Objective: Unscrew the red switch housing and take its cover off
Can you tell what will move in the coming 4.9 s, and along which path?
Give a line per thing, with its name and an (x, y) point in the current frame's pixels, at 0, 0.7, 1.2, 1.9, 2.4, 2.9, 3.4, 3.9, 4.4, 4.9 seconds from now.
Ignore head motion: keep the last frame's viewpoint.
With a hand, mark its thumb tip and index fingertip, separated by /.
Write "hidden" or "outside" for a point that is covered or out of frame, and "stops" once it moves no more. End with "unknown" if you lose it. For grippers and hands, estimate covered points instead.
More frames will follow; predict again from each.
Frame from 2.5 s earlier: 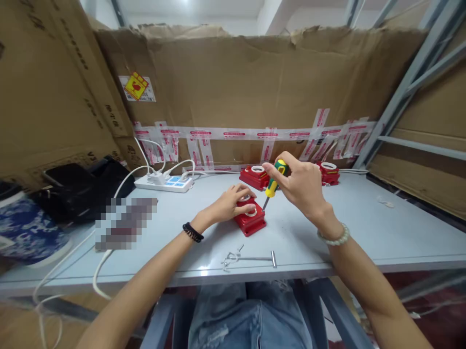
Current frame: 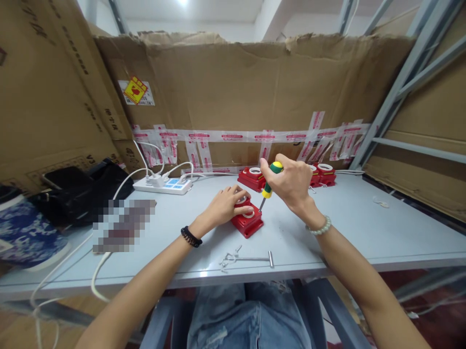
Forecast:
green and yellow screwdriver: (269, 185) (262, 180) (248, 218) (254, 205) (282, 181) (278, 181) (280, 181) (278, 182) (277, 184) (274, 184)
red switch housing with white ring: (246, 217) (242, 218) (236, 214) stops
left hand: (254, 209)/(250, 200) (245, 228)/(242, 203) (241, 217)/(236, 200) (243, 219)/(239, 197) stops
right hand: (264, 160)/(275, 173) (258, 157)/(265, 169) (243, 196)/(256, 204) (250, 186)/(262, 196) (292, 155)/(299, 172) (285, 158)/(293, 173) (286, 158)/(295, 173) (283, 159)/(292, 174) (277, 163)/(289, 174) (277, 163)/(288, 176)

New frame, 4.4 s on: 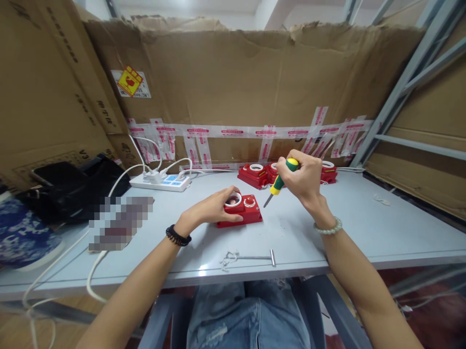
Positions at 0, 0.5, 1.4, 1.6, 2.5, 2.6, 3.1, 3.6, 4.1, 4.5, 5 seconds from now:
green and yellow screwdriver: (280, 181) (277, 182) (280, 181) (278, 181) (278, 181) (279, 180) (275, 181) (258, 179) (261, 179) stops
left hand: (243, 219)/(241, 198) (243, 220)/(241, 198) (242, 220)/(241, 198) (242, 220)/(241, 197) (242, 219)/(241, 199) (242, 219)/(241, 199) (242, 220)/(241, 197) (242, 221)/(241, 197) (243, 220)/(241, 199) (245, 218)/(243, 194) (267, 183)/(263, 179)
right hand: (281, 160)/(293, 171) (281, 159)/(292, 173) (285, 159)/(297, 171) (283, 159)/(295, 173) (282, 161)/(293, 170) (283, 160)/(295, 170) (277, 160)/(286, 170) (258, 169)/(246, 158) (257, 167)/(250, 158) (258, 161)/(256, 164) (262, 159)/(261, 161)

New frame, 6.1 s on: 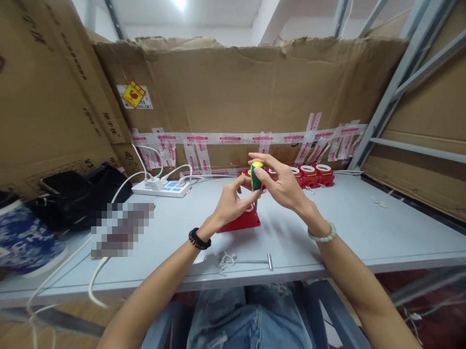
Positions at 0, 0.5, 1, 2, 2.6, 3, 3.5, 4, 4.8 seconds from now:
green and yellow screwdriver: (256, 183) (260, 183) (260, 185) (257, 186) (260, 184) (268, 186) (262, 185) (264, 185) (259, 180)
left hand: (260, 191)/(257, 188) (261, 192)/(257, 191) (262, 196)/(255, 194) (261, 198)/(260, 194) (262, 198)/(259, 197) (259, 193)/(259, 191) (247, 181)/(250, 182) (238, 221)/(242, 199) (240, 219)/(242, 197)
right hand: (255, 170)/(247, 159) (253, 171)/(257, 163) (247, 174)/(258, 172) (254, 177)/(246, 169) (250, 165)/(261, 168) (263, 164)/(272, 173) (250, 172)/(259, 177) (256, 167)/(262, 177) (249, 158)/(257, 168)

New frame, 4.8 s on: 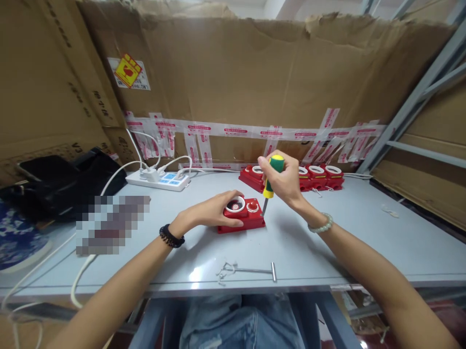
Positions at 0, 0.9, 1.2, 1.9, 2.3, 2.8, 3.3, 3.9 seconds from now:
green and yellow screwdriver: (270, 183) (290, 199) (290, 198) (299, 190) (270, 190) (264, 190) (269, 195) (272, 188)
red switch housing with white ring: (242, 214) (240, 204) (239, 204) (244, 210) (241, 213) (245, 213) (241, 212) (238, 216)
left hand: (243, 225)/(246, 198) (228, 226)/(235, 194) (230, 227)/(236, 193) (246, 236)/(241, 194) (237, 225)/(247, 197) (247, 222)/(249, 195) (245, 217)/(242, 191) (243, 232)/(246, 199)
right hand: (261, 157)/(269, 169) (281, 178)/(289, 185) (285, 175)/(291, 184) (297, 164)/(303, 174) (273, 161)/(276, 172) (252, 164)/(259, 174) (263, 169)/(268, 178) (274, 160)/(277, 172)

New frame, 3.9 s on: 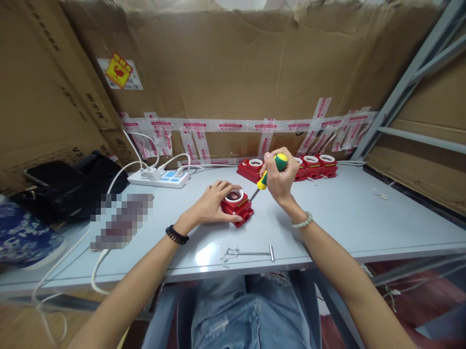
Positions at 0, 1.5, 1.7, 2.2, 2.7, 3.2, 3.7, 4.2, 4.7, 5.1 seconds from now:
green and yellow screwdriver: (266, 178) (254, 177) (256, 176) (256, 174) (255, 176) (257, 178) (254, 180) (252, 179) (256, 175) (261, 173)
left hand: (242, 220)/(243, 190) (249, 228)/(246, 196) stops
right hand: (266, 152)/(270, 163) (242, 158)/(256, 161) (249, 160)/(257, 159) (250, 166)/(258, 167) (249, 171)/(249, 168) (253, 174)/(250, 168) (251, 181)/(243, 166) (247, 178)/(247, 166) (251, 165)/(256, 162) (256, 165)/(262, 161)

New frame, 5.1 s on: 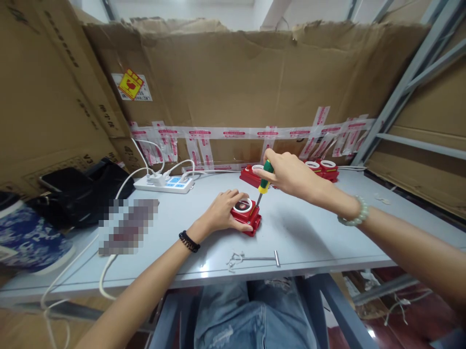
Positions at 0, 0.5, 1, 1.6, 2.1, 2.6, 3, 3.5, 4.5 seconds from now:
right hand: (261, 171)/(267, 167) (263, 179)/(258, 161) (259, 183)/(257, 165) (265, 173)/(267, 158) (264, 174)/(266, 163) (258, 172)/(261, 163) (262, 176)/(259, 165) (255, 180)/(259, 170) (258, 174)/(262, 159)

